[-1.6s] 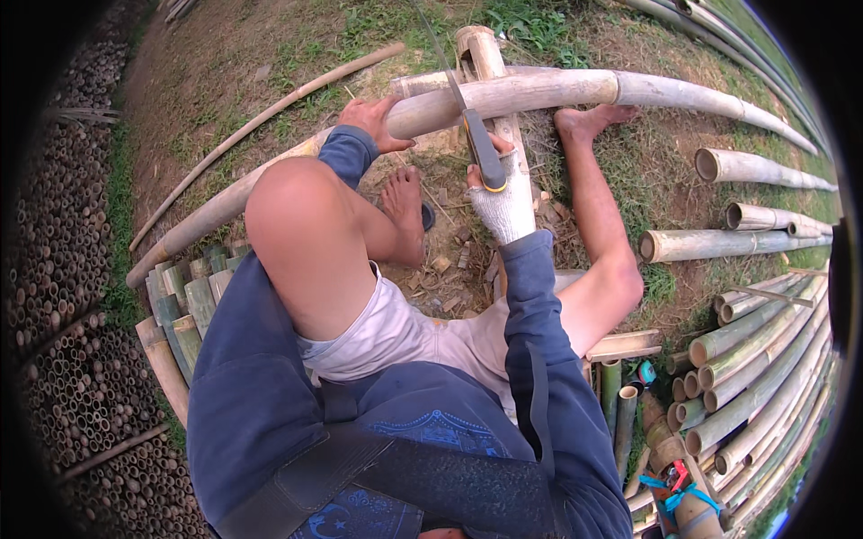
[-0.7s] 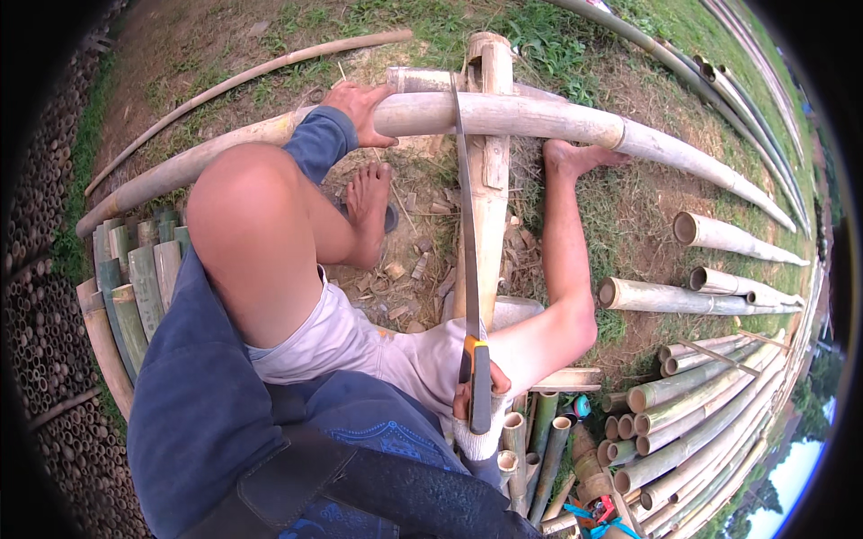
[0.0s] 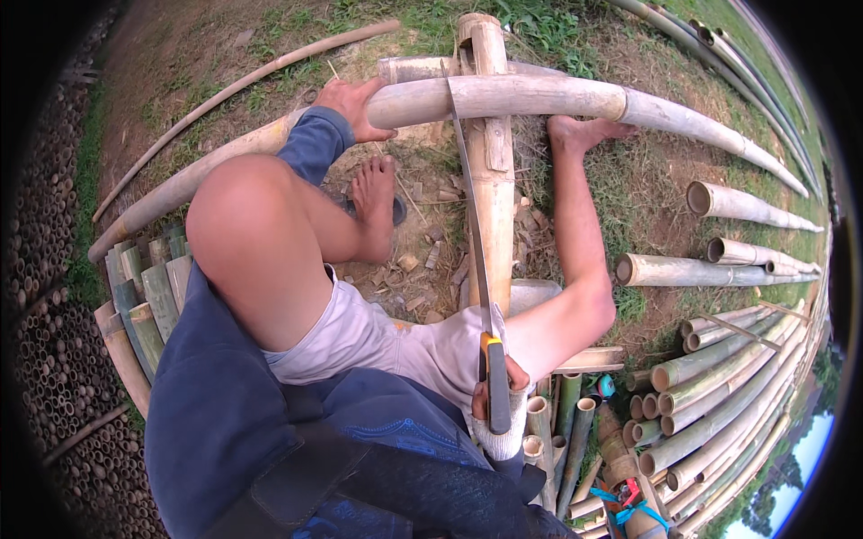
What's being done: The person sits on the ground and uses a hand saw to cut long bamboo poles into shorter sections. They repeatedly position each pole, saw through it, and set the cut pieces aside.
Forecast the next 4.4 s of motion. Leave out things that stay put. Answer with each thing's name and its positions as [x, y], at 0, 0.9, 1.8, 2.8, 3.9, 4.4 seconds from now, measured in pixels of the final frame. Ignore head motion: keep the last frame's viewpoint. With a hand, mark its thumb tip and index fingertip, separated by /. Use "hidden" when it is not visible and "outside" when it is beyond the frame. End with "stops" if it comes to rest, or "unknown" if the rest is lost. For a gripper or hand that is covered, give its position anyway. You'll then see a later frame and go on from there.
hand saw with black and yellow handle: [483, 280] [461, 112] [483, 245] [456, 110] [489, 219] [482, 257]
right hand: [485, 382]/[508, 353] [461, 177]/[477, 146] [479, 332]/[499, 301] [452, 176]/[467, 145] [502, 285]/[517, 262] [481, 356]/[502, 327]

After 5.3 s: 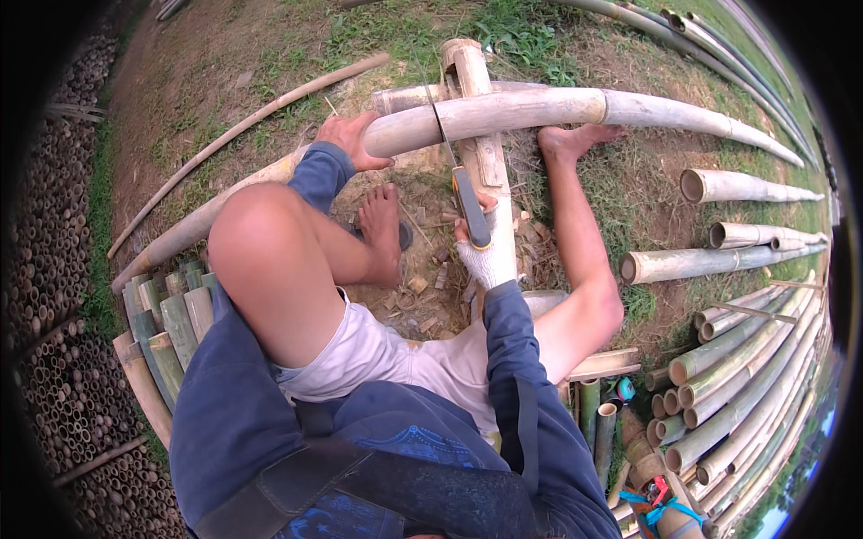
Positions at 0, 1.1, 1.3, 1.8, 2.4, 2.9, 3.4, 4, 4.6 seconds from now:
hand saw with black and yellow handle: [456, 167] [477, 305] [458, 201] [473, 278] [488, 273] [474, 246] [440, 168] [444, 157] [446, 159]
thick pale bamboo pole: [402, 131] [420, 133] [420, 132] [421, 132] [425, 128] [422, 127] [416, 127] [418, 127] [420, 134]
left hand: [388, 164]/[377, 116] [409, 163]/[404, 126] stops
right hand: [460, 233]/[473, 199] [483, 313]/[500, 278] [456, 255]/[470, 219] [475, 334]/[487, 309] [492, 367]/[505, 335] [474, 314]/[492, 279] [453, 231]/[467, 197] [460, 224]/[472, 187] [452, 215]/[461, 183]

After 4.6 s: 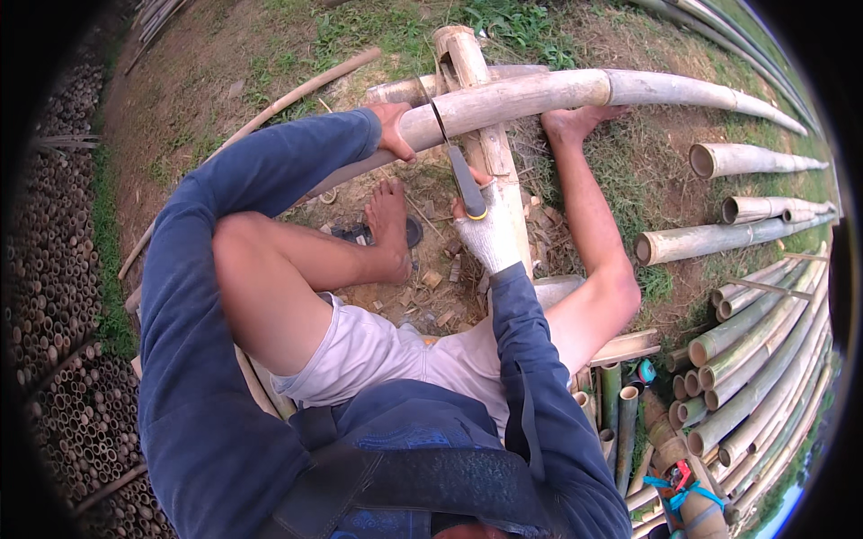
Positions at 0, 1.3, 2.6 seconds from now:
hand saw with black and yellow handle: [450, 148] [502, 187] [502, 187]
thick pale bamboo pole: [421, 127] [262, 157] [151, 376]
left hand: [408, 159]/[408, 118] [181, 106]/[160, 98] [145, 450]/[141, 413]
right hand: [461, 208]/[467, 175] [405, 25]/[401, 31] [158, 19]/[190, 1]

